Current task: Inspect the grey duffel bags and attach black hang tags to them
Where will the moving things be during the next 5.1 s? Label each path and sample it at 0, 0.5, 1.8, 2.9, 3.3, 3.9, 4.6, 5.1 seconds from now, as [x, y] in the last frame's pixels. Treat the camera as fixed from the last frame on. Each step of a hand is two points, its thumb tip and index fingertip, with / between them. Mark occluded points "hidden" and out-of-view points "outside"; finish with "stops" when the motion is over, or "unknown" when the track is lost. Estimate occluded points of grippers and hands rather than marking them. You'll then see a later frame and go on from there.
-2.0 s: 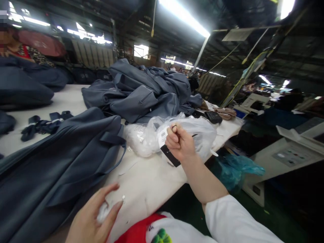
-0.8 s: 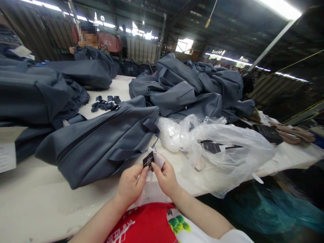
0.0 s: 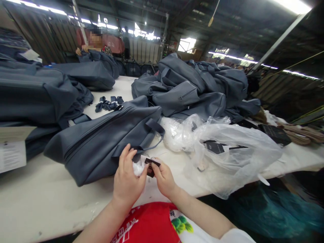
grey duffel bag: [107, 142] [107, 142] [107, 142] [107, 142] [115, 134] [115, 132] [115, 134] [128, 135]
black and white hang tag: [151, 166] [127, 192] [125, 215] [97, 197] [95, 190] [100, 194] [112, 180] [119, 170]
white cloth: [139, 166] [124, 183] [119, 204] [82, 196] [102, 171] [105, 181] [100, 171] [107, 170]
left hand: [145, 164]/[138, 152] [134, 166]/[135, 159] [140, 188]/[138, 185] [104, 166]/[106, 170] [112, 154]/[112, 146] [113, 154]/[123, 148] [110, 145]/[114, 147] [108, 153]/[113, 150]
right hand: [152, 164]/[147, 167] [150, 170]/[148, 171] [150, 160]/[152, 158] [126, 175]/[127, 177] [131, 139]/[134, 153] [118, 147]/[117, 146] [135, 144]/[136, 149] unknown

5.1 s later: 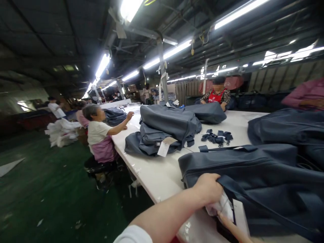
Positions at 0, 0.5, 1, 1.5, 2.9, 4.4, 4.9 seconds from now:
grey duffel bag: [253, 186] [245, 174] [238, 176] [238, 181] [238, 181] [265, 165] [183, 98]
black and white hang tag: [235, 217] [261, 231] [269, 228] [263, 220] outside [191, 139] [178, 95]
white cloth: [219, 205] [224, 208] [223, 214] [186, 180] [168, 183] hidden hidden
left hand: [223, 189]/[229, 189] [238, 191]/[239, 197] [240, 203]/[233, 205] [177, 158]/[175, 155] [166, 166]/[162, 167] unknown

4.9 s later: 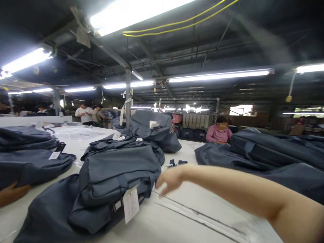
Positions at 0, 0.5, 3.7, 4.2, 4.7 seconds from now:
grey duffel bag: [149, 126] [154, 132] stops
grey duffel bag: [213, 154] [213, 154] [229, 166] [224, 222] [209, 224]
right hand: [154, 180]/[157, 181] outside [263, 165]/[261, 167] outside [303, 236]/[297, 229]

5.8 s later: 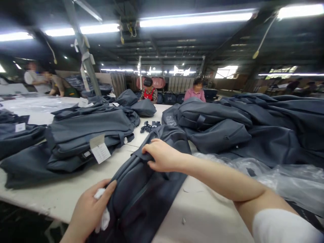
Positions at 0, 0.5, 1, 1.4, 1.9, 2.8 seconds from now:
white cloth: [103, 211] [121, 190] [138, 171] hidden hidden [111, 213]
grey duffel bag: [144, 189] [155, 183] [165, 178] [167, 180] [165, 172] [152, 194]
right hand: [149, 164]/[143, 154] [160, 99]/[161, 97] [176, 141]/[173, 136] [184, 140]/[179, 139] [183, 136]/[174, 137] [158, 168]/[150, 152]

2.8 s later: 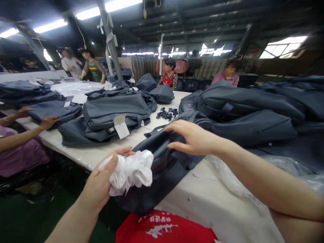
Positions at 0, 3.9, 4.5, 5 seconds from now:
white cloth: [131, 171] hidden [118, 124] [108, 182]
grey duffel bag: [165, 165] [169, 138] [169, 138] [155, 166]
grey shoulder strap with clips: hidden hidden [137, 127] [120, 119]
right hand: [172, 146]/[165, 131] [171, 119]/[169, 116] [146, 125]/[139, 117] [116, 120]/[122, 130]

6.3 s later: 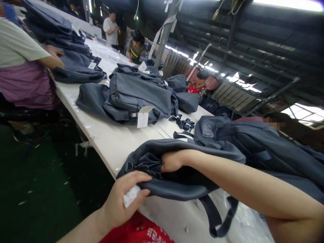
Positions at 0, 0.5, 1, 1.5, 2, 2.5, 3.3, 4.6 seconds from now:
white cloth: [131, 196] [135, 171] [120, 174] [120, 170] [99, 171] [120, 180] [121, 173] [175, 181]
grey duffel bag: [180, 170] [183, 171] [181, 170] [184, 179] [182, 178] [183, 177] [170, 165] [180, 171]
left hand: [145, 188]/[149, 181] [152, 172]/[140, 170] [134, 168]/[128, 176] [136, 164]/[129, 176] [112, 158]/[113, 163] [125, 170]/[126, 169] [132, 166]/[133, 160] [174, 176]/[176, 181]
right hand: [160, 173]/[164, 171] [151, 162]/[151, 165] unknown

